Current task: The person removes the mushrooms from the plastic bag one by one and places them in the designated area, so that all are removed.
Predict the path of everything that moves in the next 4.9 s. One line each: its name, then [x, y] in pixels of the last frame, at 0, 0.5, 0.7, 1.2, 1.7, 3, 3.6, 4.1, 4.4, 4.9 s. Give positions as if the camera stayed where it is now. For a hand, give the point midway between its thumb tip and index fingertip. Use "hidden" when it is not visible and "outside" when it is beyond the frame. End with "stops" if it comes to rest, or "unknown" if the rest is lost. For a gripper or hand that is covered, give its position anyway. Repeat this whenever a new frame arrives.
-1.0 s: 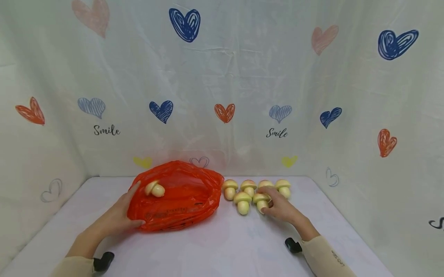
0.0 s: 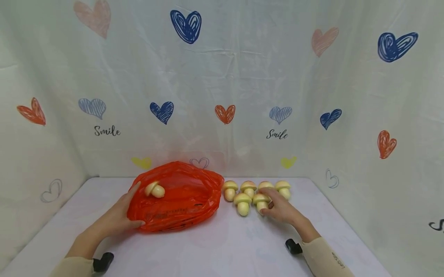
right hand: [259, 202] [261, 199] [261, 198] [255, 197] [243, 204] [202, 211] [180, 209] [171, 201] [166, 197] [159, 194]

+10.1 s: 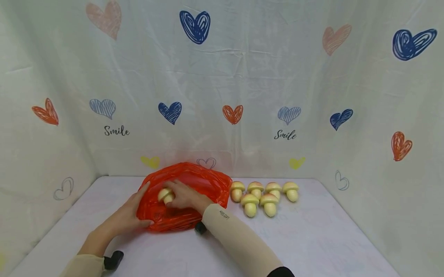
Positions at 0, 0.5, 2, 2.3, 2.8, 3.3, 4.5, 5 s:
cream toy mushroom: [166, 196] [166, 196] [181, 195] [186, 196] [198, 193] [213, 189] [247, 189] [257, 189]
right hand: [159, 197] [159, 197] [175, 196] [181, 197] [193, 195] [209, 190] [243, 191] [254, 192]

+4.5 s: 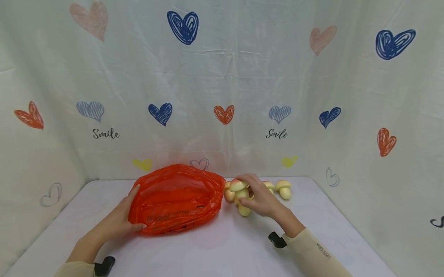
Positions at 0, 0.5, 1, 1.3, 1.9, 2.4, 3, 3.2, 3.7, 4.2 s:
cream toy mushroom: [240, 189] [250, 188] [261, 192] [266, 193] [277, 193] [281, 195] [282, 197] stops
right hand: [235, 191] [246, 191] [258, 194] [264, 194] [275, 195] [279, 196] [280, 198] [279, 199] stops

